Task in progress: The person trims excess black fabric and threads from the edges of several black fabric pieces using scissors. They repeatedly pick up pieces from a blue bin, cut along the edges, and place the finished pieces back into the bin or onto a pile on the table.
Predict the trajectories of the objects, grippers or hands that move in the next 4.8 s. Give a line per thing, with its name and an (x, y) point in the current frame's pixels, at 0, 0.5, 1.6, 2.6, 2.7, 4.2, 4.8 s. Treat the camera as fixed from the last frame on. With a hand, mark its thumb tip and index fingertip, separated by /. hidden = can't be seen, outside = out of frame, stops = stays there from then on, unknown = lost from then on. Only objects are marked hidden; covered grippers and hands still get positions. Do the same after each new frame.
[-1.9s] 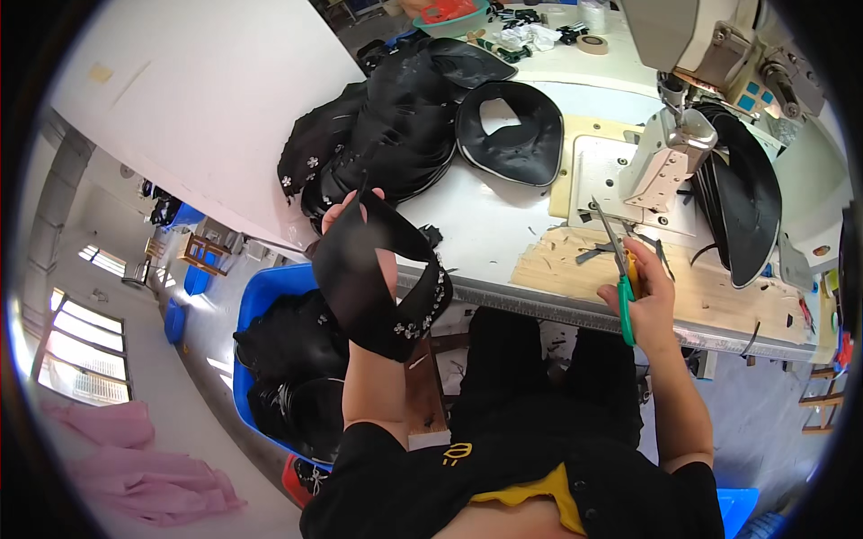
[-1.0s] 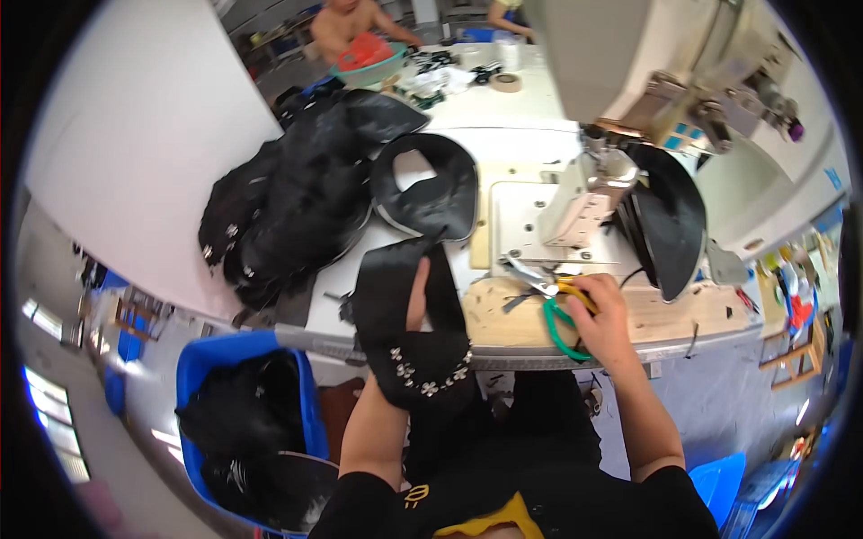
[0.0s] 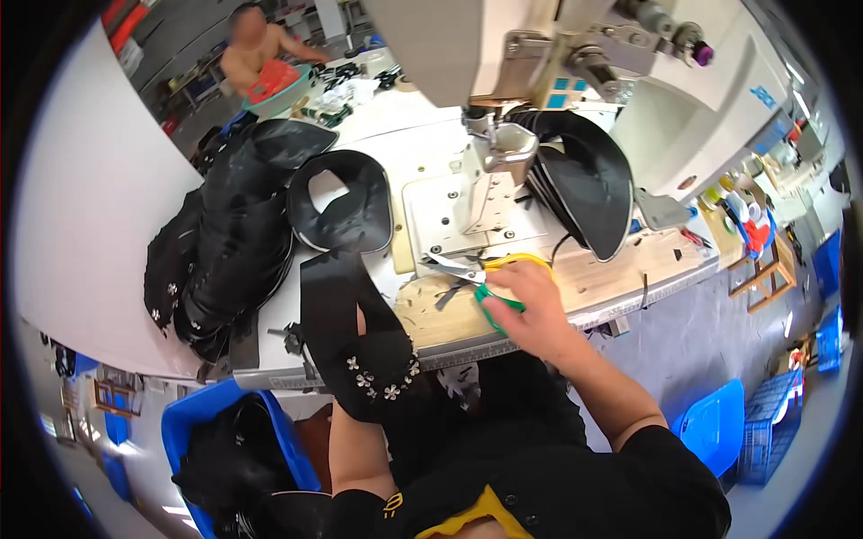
black fabric shoe upper with flower beads: (356, 337) (417, 328) (579, 185) (594, 183) stops
black fabric shoe upper: (343, 201) (343, 201) (343, 201) (343, 201) (343, 201) (394, 310) (406, 309)
left hand: (337, 295)/(335, 284) (365, 300)/(346, 276) (461, 351)/(457, 329) (430, 303)/(424, 285) (421, 290)/(413, 272) (425, 374)/(428, 362) (357, 264)/(339, 237)
right hand: (484, 309)/(486, 281) (449, 356)/(449, 285) (614, 189)/(627, 158) (524, 267)/(520, 253) (513, 285)/(506, 273) stops

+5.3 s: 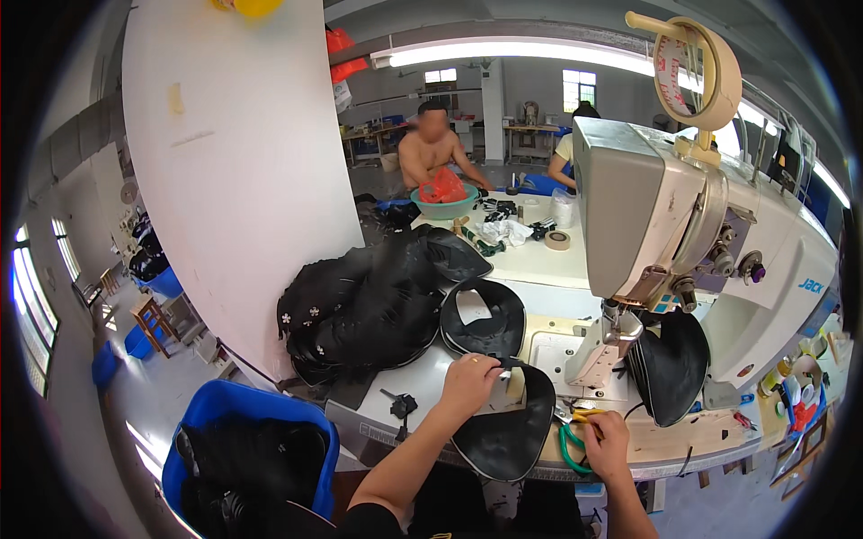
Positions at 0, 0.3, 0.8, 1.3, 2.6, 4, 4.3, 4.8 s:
scissors with green and yellow handles: (570, 424) (572, 425) (579, 420) (598, 411) stops
black fabric shoe upper: (504, 423) (500, 456) (501, 457) (500, 462) (498, 468) (497, 458) stops
left hand: (501, 371)/(498, 365) (514, 395)/(512, 388) (510, 404)/(507, 393) (505, 409)/(504, 396) (508, 403)/(506, 402) (493, 432)/(491, 416) (493, 436)/(497, 421) (493, 431)/(501, 413)
right hand: (588, 428)/(592, 422) (586, 432)/(592, 422) (585, 442)/(596, 417) (609, 431)/(619, 407) (518, 451)/(525, 417) (495, 419)/(494, 415) (504, 415)/(500, 410) (510, 406)/(505, 402)

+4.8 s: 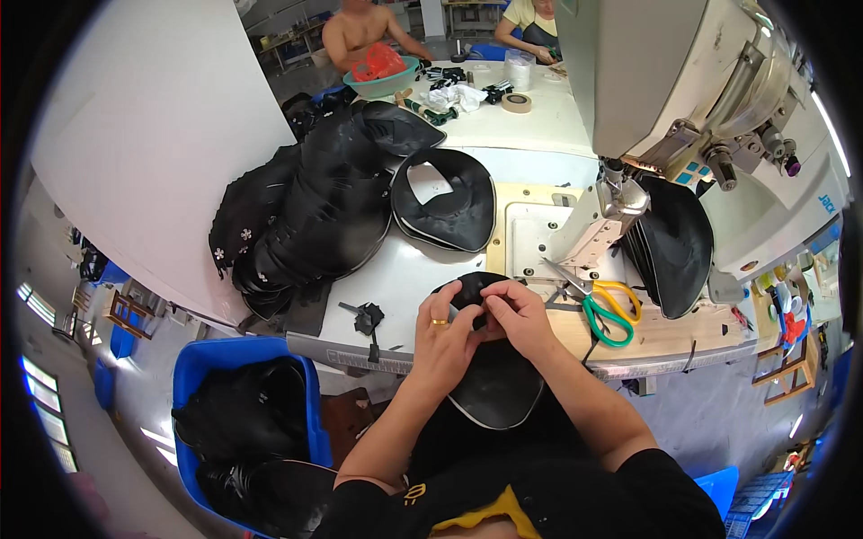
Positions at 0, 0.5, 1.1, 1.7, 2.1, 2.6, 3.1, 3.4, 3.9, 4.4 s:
scissors with green and yellow handles: (597, 299) (597, 299) (597, 299) (597, 299) (597, 299) (597, 299) (597, 299) (588, 298) (561, 351) (547, 359)
left hand: (475, 331)/(481, 310) (480, 315)/(493, 302) (486, 298)/(479, 247) (444, 282)/(453, 282) (469, 343)/(464, 330) (482, 339)/(481, 346) (481, 331)/(496, 331) (482, 324)/(484, 320) (478, 322)/(477, 319) (471, 323)/(475, 320)
right hand: (490, 300)/(483, 296) (512, 277)/(505, 274) (513, 280)/(506, 278) (491, 340)/(488, 321) (485, 321)/(484, 315) (499, 339)/(501, 337) (569, 263)/(553, 274) (602, 323)/(607, 293) (561, 373)/(566, 339) (544, 385)/(550, 346)

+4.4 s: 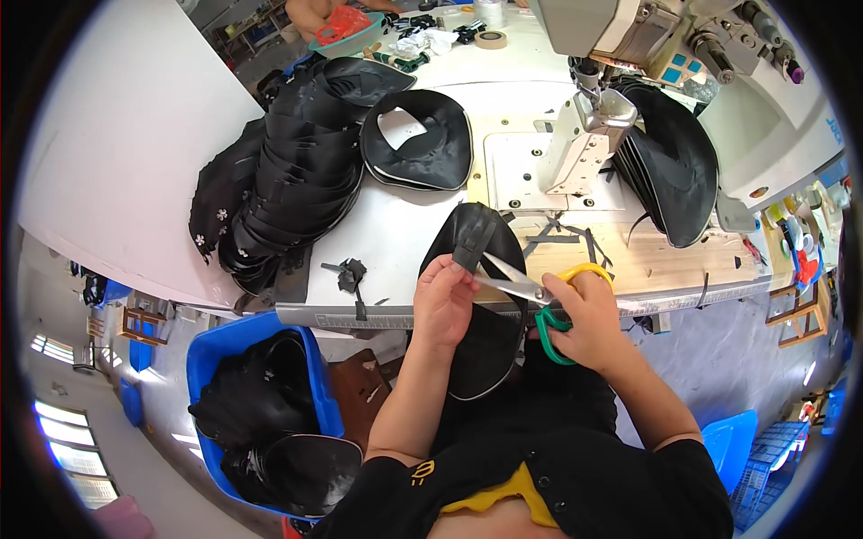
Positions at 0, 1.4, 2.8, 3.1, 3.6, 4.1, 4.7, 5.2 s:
scissors with green and yellow handles: (545, 296) (552, 303) (539, 207) (602, 255) (575, 278) (587, 289) stops
black fabric shoe upper: (479, 307) (483, 303) (492, 299) (496, 299) (507, 300) (513, 301) stops
left hand: (456, 264)/(460, 260) (476, 254)/(480, 248) (500, 255)/(507, 260) (489, 256)/(498, 253) (509, 255)/(516, 248) (511, 253)/(518, 243) (526, 258)/(529, 249) (529, 236)/(530, 221)
right hand: (545, 326)/(546, 282) (547, 337)/(563, 289) (525, 243)/(528, 191) (588, 278)/(603, 224) (572, 297)/(578, 255) (574, 324)/(595, 265) (568, 312)/(589, 261) (574, 311)/(586, 266)

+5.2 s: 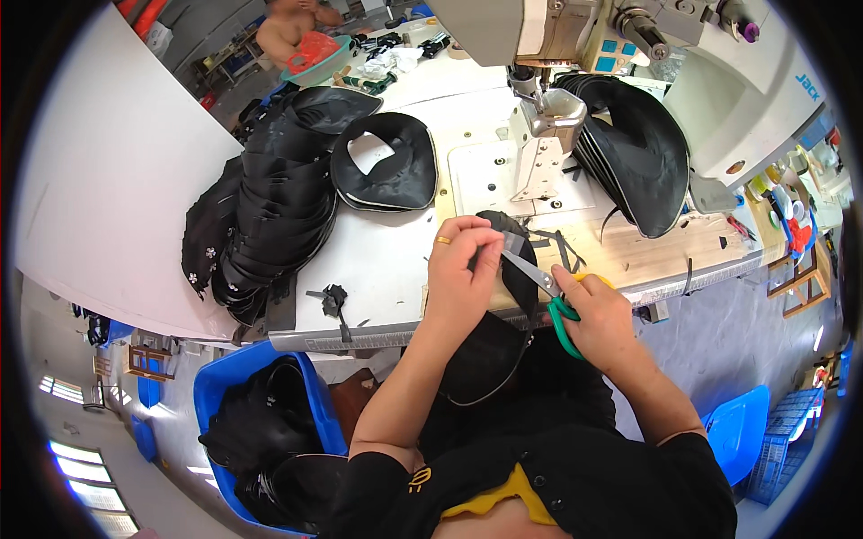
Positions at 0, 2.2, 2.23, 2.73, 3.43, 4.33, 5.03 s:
scissors with green and yellow handles: (556, 290) (548, 285) (548, 285) (554, 294) (539, 312) (561, 310) (551, 331)
left hand: (496, 247)/(495, 232) (339, 313)/(335, 299) (341, 311)/(336, 297) (489, 222)/(490, 219) (436, 323)/(414, 308) (442, 331)/(420, 324) (452, 341)/(431, 331)
right hand: (552, 314)/(558, 269) (556, 303)/(552, 266) (556, 303)/(551, 266) (559, 310)/(555, 275) (548, 340)/(534, 291) (569, 341)/(556, 288) (562, 356)/(545, 307)

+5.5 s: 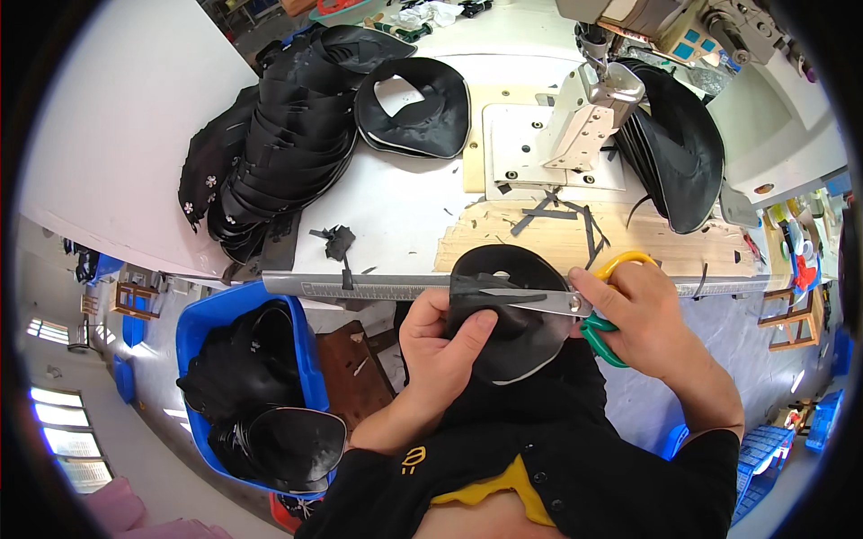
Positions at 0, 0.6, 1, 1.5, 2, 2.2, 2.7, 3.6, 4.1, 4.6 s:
scissors with green and yellow handles: (577, 305) (588, 292) (566, 307) (555, 332) (559, 324) (563, 321) (562, 329) (571, 311) (549, 324) (557, 321)
black fabric shoe upper: (510, 317) (510, 322) (501, 323) (488, 325) (495, 324) (501, 324) (511, 329) (509, 328) (502, 328) (495, 324)
left hand: (490, 317)/(477, 303) (491, 313)/(478, 302) (471, 303)/(456, 288) (451, 308)/(433, 304) (460, 305)/(448, 296) (471, 314)/(460, 300) (490, 335)/(481, 320) (486, 327)/(477, 313) (476, 320)/(468, 309) (463, 310)/(452, 298)
right hand: (583, 331)/(578, 275) (583, 332)/(588, 268) (569, 335)/(570, 281) (550, 382)/(551, 310) (555, 364)/(557, 301) (561, 364)/(560, 299) (557, 374)/(553, 303) (558, 357)/(566, 290) (543, 367)/(546, 299) (552, 357)/(555, 295)

